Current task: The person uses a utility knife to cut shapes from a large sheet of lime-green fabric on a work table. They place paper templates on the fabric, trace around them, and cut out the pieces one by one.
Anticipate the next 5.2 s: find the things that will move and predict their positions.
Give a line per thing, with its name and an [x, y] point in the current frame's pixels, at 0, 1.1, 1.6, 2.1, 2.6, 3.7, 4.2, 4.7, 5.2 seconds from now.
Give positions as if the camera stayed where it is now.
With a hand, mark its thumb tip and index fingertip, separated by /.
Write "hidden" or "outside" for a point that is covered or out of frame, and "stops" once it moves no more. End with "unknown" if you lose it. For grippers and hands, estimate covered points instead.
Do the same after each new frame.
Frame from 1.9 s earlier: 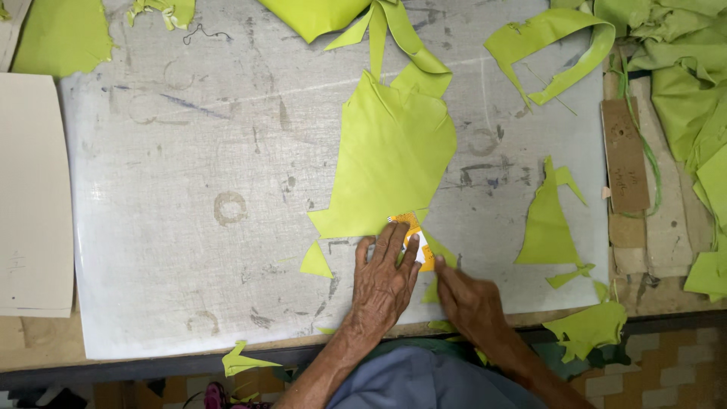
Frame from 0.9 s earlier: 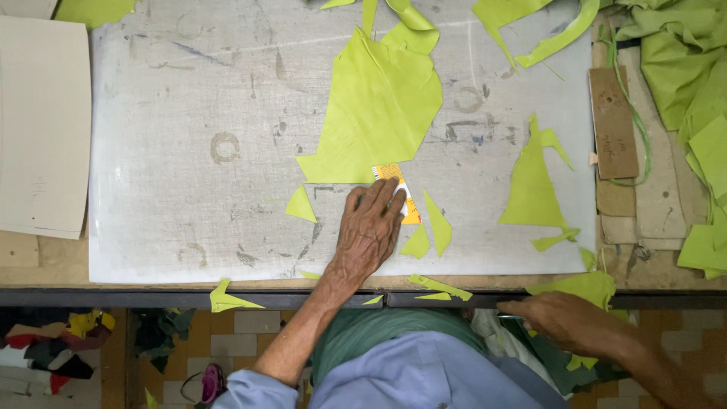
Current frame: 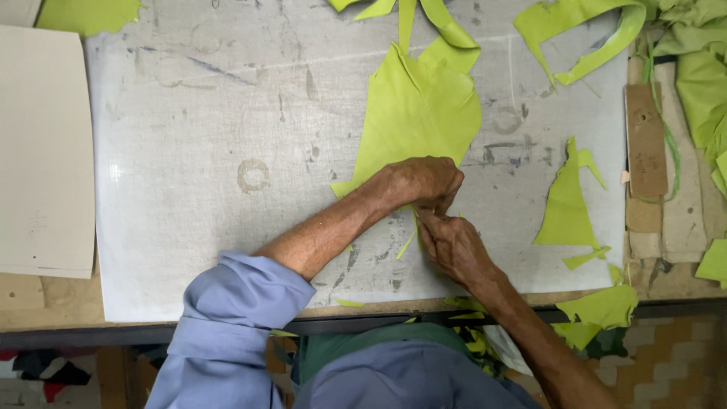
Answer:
blue utility knife: hidden [460, 254] [529, 256] [582, 260] [640, 265] [459, 309] [472, 221] [430, 231] [418, 244]
small orange and white paper template: hidden [428, 219] [432, 225] [457, 244] hidden [669, 210] stops
lime-green fabric parallelogram: hidden hidden hidden hidden [580, 244] [655, 207] stops
small triangular green scrap: [334, 237] [334, 237] [334, 237] [334, 237] [334, 237] [373, 264] hidden hidden hidden
pointed green fabric sliver: [467, 240] [467, 240] [467, 240] [467, 240] [475, 255] hidden hidden hidden hidden
left hand: [434, 206]/[436, 210] [434, 239]/[436, 221] [431, 238]/[439, 219] [439, 248]/[461, 235] [489, 224]/[499, 219] [377, 270]/[380, 262] [412, 263]/[426, 253] [400, 188]/[412, 164] [410, 188]/[419, 157]
right hand: [425, 227]/[419, 214] [473, 267]/[437, 248] [533, 263]/[507, 247] [501, 273]/[483, 253] [609, 253]/[628, 236] [467, 323]/[460, 302] [452, 240]/[462, 212] [421, 233]/[430, 227] [416, 250]/[417, 242]

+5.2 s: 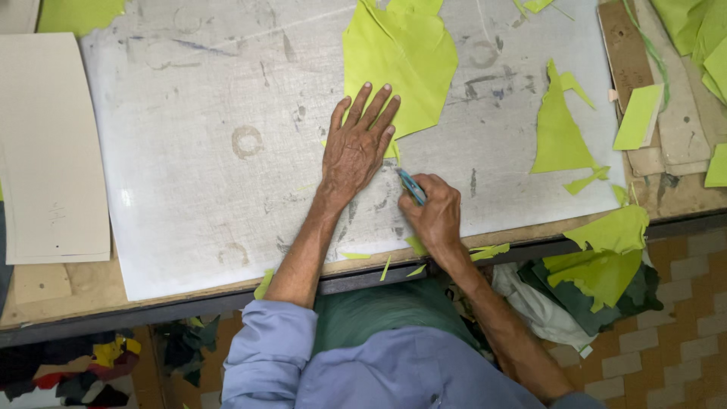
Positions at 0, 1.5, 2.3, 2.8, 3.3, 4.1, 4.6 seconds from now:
blue utility knife: [411, 186] [490, 286] [570, 264] [630, 253] [635, 142] [443, 137] [462, 130]
large lime-green fabric piece: [398, 68] [398, 68] [398, 68] [398, 68] [398, 68] [366, 156] [394, 134]
ragged green fabric offcut: [611, 229] [611, 229] [611, 229] [567, 241] hidden hidden hidden
left hand: [392, 132]/[396, 100] [400, 146]/[394, 105] [339, 339]/[352, 313] [335, 306]/[325, 288] [365, 168]/[321, 148] [319, 178]/[308, 159] [407, 187]/[402, 147]
right hand: [410, 193]/[410, 185] [468, 285]/[468, 272] [552, 257]/[564, 242] [610, 263]/[610, 255] [605, 157]/[639, 130] [424, 152]/[449, 118] [450, 135]/[465, 130]

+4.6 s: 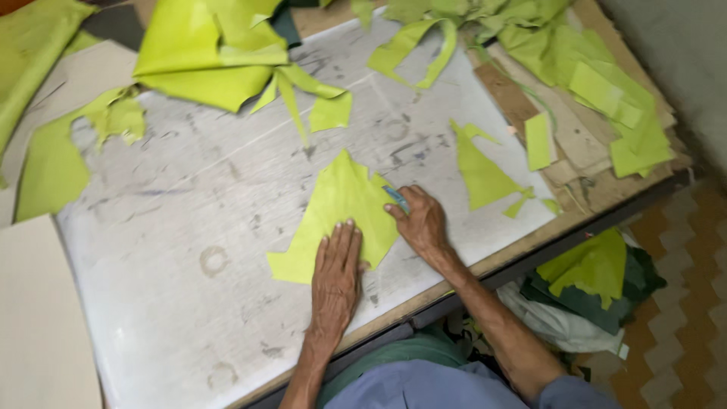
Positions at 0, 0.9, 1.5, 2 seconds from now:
blue utility knife: [396, 199] [568, 155] [455, 258] [383, 213]
small orange and white paper template: [551, 140] [564, 127] [425, 264] [366, 235]
lime-green fabric parallelogram: [537, 141] [549, 148] [374, 286] [199, 234]
left hand: [361, 261]/[347, 229] [467, 288]/[446, 250] [361, 295]/[333, 283] [345, 261]/[337, 249]
right hand: [388, 206]/[399, 198] [540, 172]/[544, 168] [441, 270]/[435, 253] [377, 222]/[371, 208]

